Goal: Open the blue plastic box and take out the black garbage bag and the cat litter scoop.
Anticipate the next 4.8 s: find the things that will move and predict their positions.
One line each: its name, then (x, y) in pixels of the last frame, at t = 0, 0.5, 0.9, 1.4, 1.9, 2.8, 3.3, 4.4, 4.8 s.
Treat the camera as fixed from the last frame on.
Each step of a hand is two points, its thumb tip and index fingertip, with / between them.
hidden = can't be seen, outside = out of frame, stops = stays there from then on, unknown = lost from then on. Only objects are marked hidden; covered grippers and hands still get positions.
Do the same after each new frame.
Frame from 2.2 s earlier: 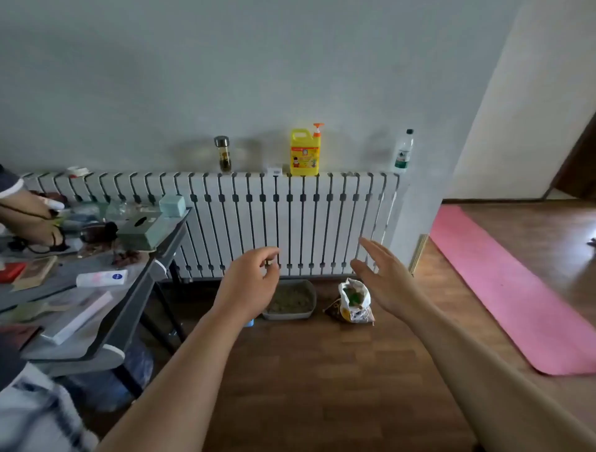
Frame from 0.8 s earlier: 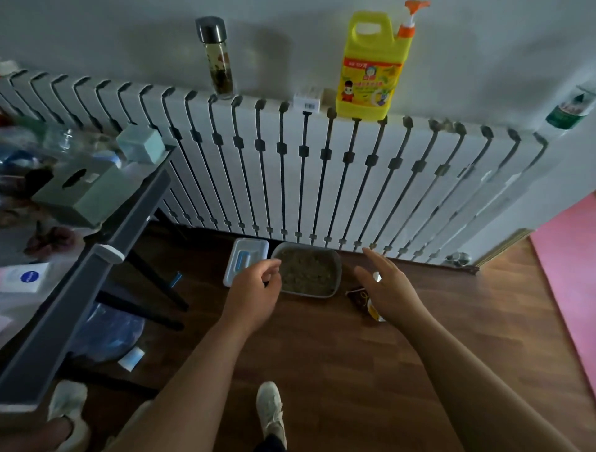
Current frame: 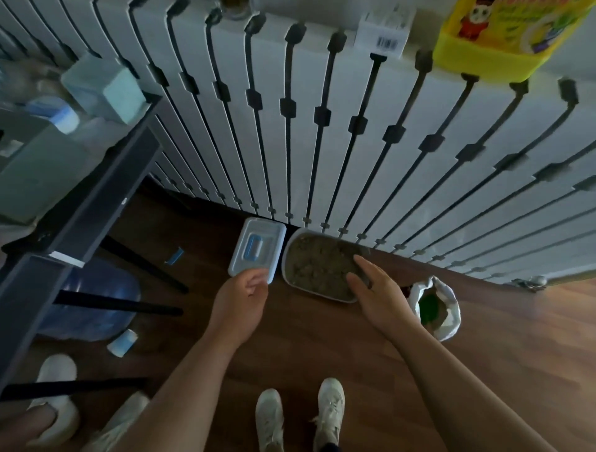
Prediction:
translucent white box lid with blue handle: (258, 249) (258, 249) (258, 249) (258, 255) (258, 252) (239, 245) (225, 246) (225, 251) (225, 251)
left hand: (266, 277)/(267, 264) (253, 269)/(255, 262) (243, 266)/(241, 259) (236, 267)/(232, 261) (235, 268)/(228, 258) (231, 262)/(230, 259) (218, 266)/(213, 265) (249, 267)/(241, 252) (229, 255)/(229, 253)
right hand: (348, 271)/(355, 250) (310, 266)/(313, 254) (281, 263)/(282, 256) (271, 263)/(275, 258) (272, 264)/(274, 262) (251, 259)/(251, 252) (256, 266)/(257, 253) (257, 252)/(253, 250) (265, 251)/(262, 249)

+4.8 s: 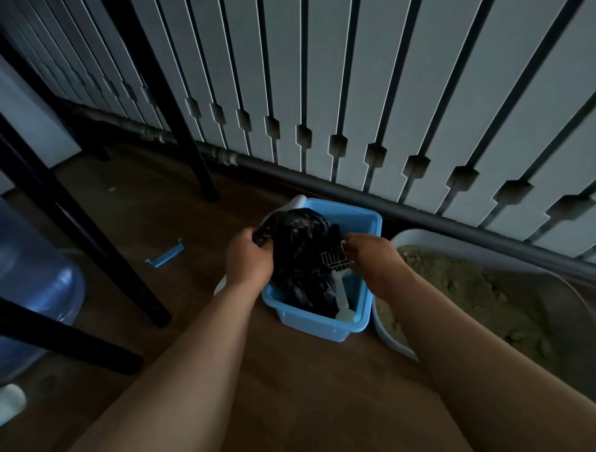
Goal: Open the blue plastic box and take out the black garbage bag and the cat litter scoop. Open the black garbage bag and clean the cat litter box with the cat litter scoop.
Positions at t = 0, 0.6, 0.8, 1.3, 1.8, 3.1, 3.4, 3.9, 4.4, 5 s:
black garbage bag: (300, 256) (283, 252) (286, 251) (347, 258) (452, 302) (516, 342) (527, 364) (535, 361) (525, 361) (513, 383)
cream slotted cat litter scoop: (339, 275) (332, 261) (334, 255) (415, 215) (533, 236) outside outside outside outside outside
left hand: (266, 234)/(266, 235) (245, 234)/(244, 229) (250, 231)/(248, 228) (320, 220)/(324, 225) (445, 256)/(430, 240) (514, 283)/(490, 292) (588, 363)/(500, 317) (475, 291)/(467, 291) (463, 302)/(484, 282) (541, 301)/(540, 311)
right hand: (346, 246)/(338, 243) (332, 285)/(329, 291) (335, 275)/(334, 284) (397, 235)/(397, 255) (511, 281)/(513, 285) (568, 353)/(564, 333) outside/(588, 333) outside outside (535, 337)/(571, 332)

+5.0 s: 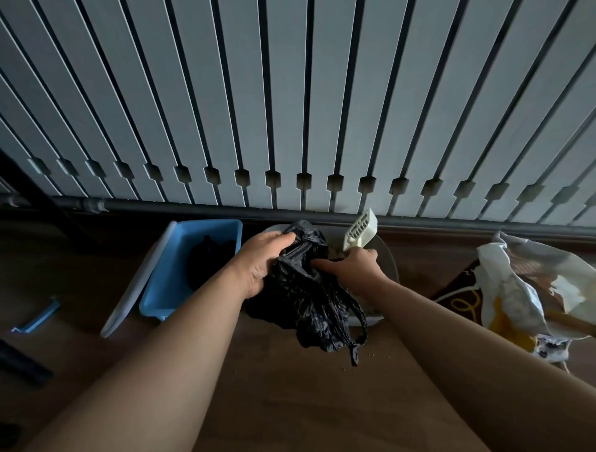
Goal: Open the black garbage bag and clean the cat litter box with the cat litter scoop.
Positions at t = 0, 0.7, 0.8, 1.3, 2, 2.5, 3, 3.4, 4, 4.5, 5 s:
black garbage bag: (305, 294) (290, 316) (290, 323) (279, 331) (284, 321) (280, 315) (291, 330) (307, 342) (307, 364) stops
cream slotted cat litter scoop: (360, 232) (350, 223) (352, 224) (338, 243) (362, 243) (336, 238) (354, 251) (341, 260) (321, 262) (328, 296) (313, 296)
left hand: (295, 236)/(300, 243) (250, 278)/(274, 283) (266, 293)/(269, 287) (272, 321)/(248, 276) (261, 317)/(236, 269) (263, 301)/(250, 252) (225, 309)/(238, 285) (265, 344)/(267, 293) (261, 353)/(262, 310) (261, 332)/(257, 304) (257, 329)/(250, 301)
right hand: (312, 262)/(345, 256) (344, 277)/(341, 258) (337, 286)/(340, 264) (280, 309)/(323, 276) (326, 301)/(344, 274) (299, 309)/(328, 271) (349, 314)/(349, 288) (333, 313)/(345, 289) (338, 302)/(338, 287) (362, 287)/(361, 295) (340, 288)/(344, 296)

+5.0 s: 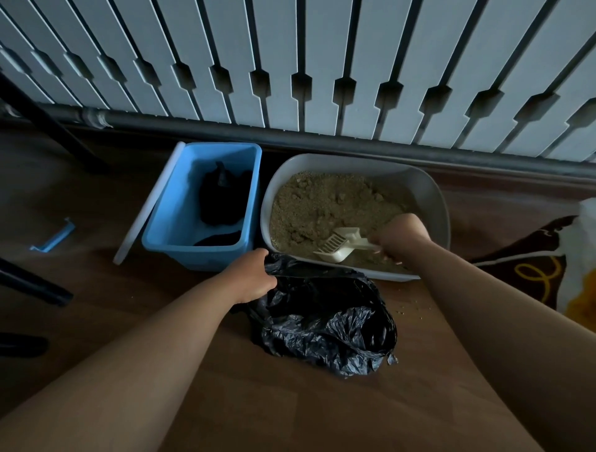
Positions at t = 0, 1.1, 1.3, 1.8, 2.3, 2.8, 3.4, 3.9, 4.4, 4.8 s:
black garbage bag: (323, 317) (321, 315) (321, 315) (323, 316) (322, 316) (321, 321) (322, 326) (321, 344) (316, 335) (316, 329)
cream slotted cat litter scoop: (342, 244) (321, 225) (323, 221) (333, 225) (334, 231) (341, 239) (328, 266) (325, 316) (337, 296) (331, 275)
left hand: (272, 277)/(267, 243) (276, 271)/(274, 255) (278, 270)/(275, 253) (278, 268)/(274, 239) (281, 269)/(274, 243) (270, 262)/(252, 276) (274, 255)/(262, 268) (280, 256)/(271, 278) (275, 257)/(267, 278) (266, 250)/(260, 272)
right hand: (375, 239)/(380, 249) (349, 247)/(353, 244) (354, 246)/(357, 241) (364, 249)/(369, 243) (369, 251)/(373, 246) (377, 258)/(382, 253) (388, 287)/(386, 272) (369, 311)/(362, 294) (373, 292)/(368, 279) (383, 280)/(381, 267)

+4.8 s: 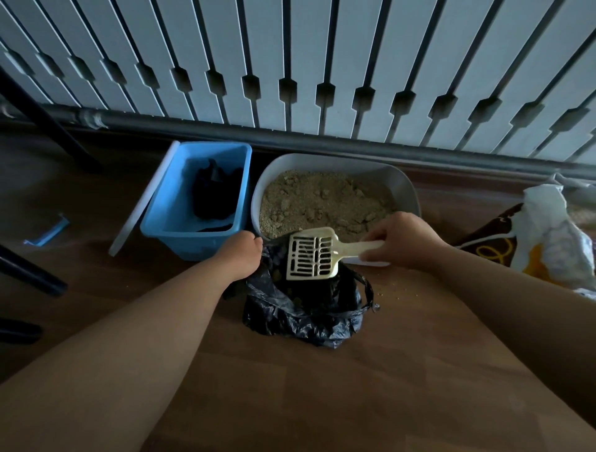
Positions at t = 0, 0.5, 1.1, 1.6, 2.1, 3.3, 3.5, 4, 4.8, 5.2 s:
black garbage bag: (303, 303) (295, 289) (298, 291) (299, 295) (301, 295) (302, 292) (302, 293) (302, 291) (299, 291) (297, 290)
cream slotted cat litter scoop: (316, 253) (318, 209) (306, 226) (291, 227) (293, 211) (313, 208) (313, 211) (316, 211) (315, 207) (306, 217)
left hand: (257, 234)/(252, 253) (253, 255)/(241, 259) (259, 250)/(259, 250) (260, 243)/(262, 244) (264, 242)/(260, 234) (271, 243)/(269, 241) (271, 243)/(269, 241) (265, 236)/(260, 233) (263, 250)/(263, 242) (259, 251)/(255, 226)
right hand: (360, 256)/(358, 245) (362, 220)/(368, 222) (328, 230)/(331, 230) (306, 231)/(307, 234) (308, 219)/(310, 217) (345, 227)/(346, 219) (346, 228)/(348, 221) (350, 228)/(352, 221) (353, 224)/(354, 218) (360, 233)/(358, 221)

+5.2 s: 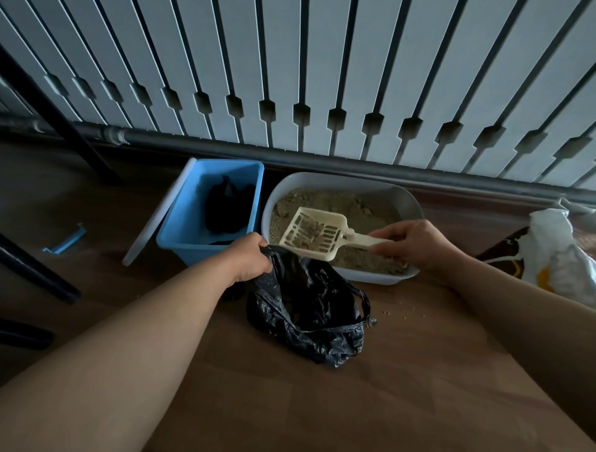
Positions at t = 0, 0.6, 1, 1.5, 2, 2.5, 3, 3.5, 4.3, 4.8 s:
black garbage bag: (305, 306) (304, 322) (302, 320) (305, 306) stops
cream slotted cat litter scoop: (317, 234) (302, 293) (305, 278) (356, 233) (345, 240) (329, 228) (353, 238) (341, 235) (330, 230) (326, 226)
left hand: (270, 265)/(266, 241) (273, 276)/(269, 244) (270, 279)/(270, 254) (276, 265)/(271, 234) (278, 260)/(272, 228) (274, 258)/(268, 244) (273, 261)/(265, 235) (275, 259)/(266, 232) (271, 261)/(267, 248) (266, 262)/(268, 241)
right hand: (369, 251)/(367, 239) (334, 281)/(323, 271) (339, 267)/(325, 256) (394, 236)/(396, 235) (371, 238)/(374, 241) (352, 233)/(354, 237) (379, 229)/(382, 232) (362, 233)/(365, 234) (350, 248)/(349, 244) (356, 246)/(353, 241)

